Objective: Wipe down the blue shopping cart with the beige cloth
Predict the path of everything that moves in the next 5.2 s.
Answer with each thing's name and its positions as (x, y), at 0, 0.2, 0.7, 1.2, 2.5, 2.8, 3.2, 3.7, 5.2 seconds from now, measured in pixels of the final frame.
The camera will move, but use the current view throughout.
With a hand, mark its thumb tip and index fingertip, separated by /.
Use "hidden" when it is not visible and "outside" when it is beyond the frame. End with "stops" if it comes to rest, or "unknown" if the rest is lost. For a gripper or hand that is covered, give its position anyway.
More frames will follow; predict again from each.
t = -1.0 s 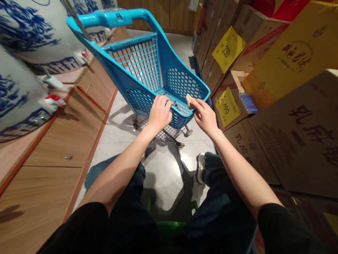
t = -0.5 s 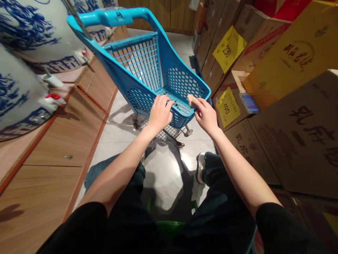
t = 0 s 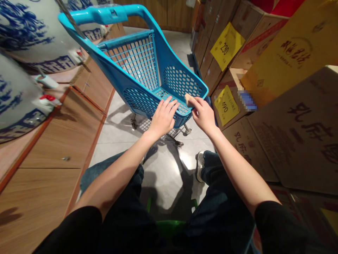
blue shopping cart: (147, 75) (147, 75) (151, 75) (150, 75) (155, 75) (158, 76) (169, 78) (181, 78) (189, 78)
small beige cloth: (188, 98) (188, 99) (180, 105) (163, 109) (177, 104) (175, 107) (178, 111) (178, 108) (199, 109)
left hand: (171, 116)/(179, 104) (175, 118)/(181, 107) (173, 111)/(172, 113) (154, 108)/(152, 114) (167, 112)/(169, 112) (165, 112)/(165, 114) (167, 113)/(167, 113) (177, 117)/(175, 113) (185, 118)/(181, 116)
right hand: (195, 110)/(187, 101) (195, 111)/(186, 102) (186, 113)/(179, 107) (173, 120)/(163, 111) (184, 111)/(177, 106) (182, 113)/(175, 109) (184, 119)/(177, 111) (187, 122)/(176, 111) (202, 119)/(194, 111)

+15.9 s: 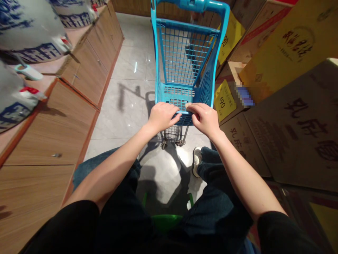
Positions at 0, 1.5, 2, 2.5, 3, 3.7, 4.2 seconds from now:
small beige cloth: (188, 106) (188, 106) (188, 106) (186, 105) (187, 104) (182, 103) (181, 103)
right hand: (194, 116)/(184, 110) (193, 116)/(184, 110) (193, 117)/(184, 110) (191, 117)/(181, 110) (192, 118)/(182, 108) (190, 120)/(177, 108) (188, 120)/(177, 106)

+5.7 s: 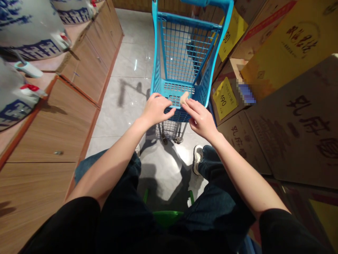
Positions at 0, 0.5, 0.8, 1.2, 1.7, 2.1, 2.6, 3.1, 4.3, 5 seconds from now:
blue shopping cart: (183, 68) (183, 67) (184, 67) (184, 68) (181, 68) (182, 70) (189, 71) stops
small beige cloth: (184, 98) (183, 96) (188, 96) (194, 93) (190, 93) (189, 90) (191, 90) (186, 93) (184, 94) (194, 90)
left hand: (174, 109)/(171, 111) (169, 106)/(169, 106) (173, 112)/(179, 101) (178, 112)/(183, 105) (177, 111)/(176, 109) (169, 104)/(166, 108) (182, 118)/(183, 114) (184, 115)/(181, 117) (182, 115)/(177, 119) (183, 115)/(177, 119)
right hand: (193, 118)/(180, 106) (193, 116)/(179, 103) (195, 115)/(183, 100) (199, 112)/(189, 97) (197, 112)/(185, 99) (197, 108)/(186, 95) (198, 108)/(186, 96) (193, 111)/(181, 100) (194, 110)/(182, 100) (200, 105)/(189, 96)

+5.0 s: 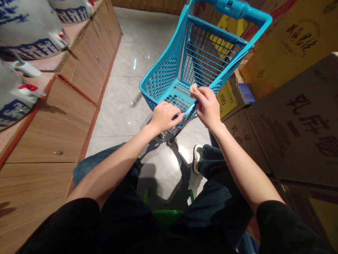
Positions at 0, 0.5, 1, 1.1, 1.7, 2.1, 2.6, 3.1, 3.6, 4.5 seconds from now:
blue shopping cart: (190, 71) (191, 72) (195, 78) (197, 79) (205, 82) stops
small beige cloth: (193, 89) (186, 100) (180, 104) (179, 104) (184, 99) (183, 97) (185, 96) (189, 95) (188, 95) (185, 96)
left hand: (182, 114)/(177, 118) (180, 115)/(173, 119) (173, 114)/(166, 120) (172, 114)/(165, 120) (179, 117)/(172, 118) (179, 116)/(171, 119) (177, 114)/(171, 118) stops
right hand: (200, 104)/(189, 95) (194, 108)/(184, 105) (187, 112)/(177, 108) (187, 113)/(177, 107) (192, 112)/(181, 104) (192, 113)/(180, 102) (193, 111)/(181, 101) stops

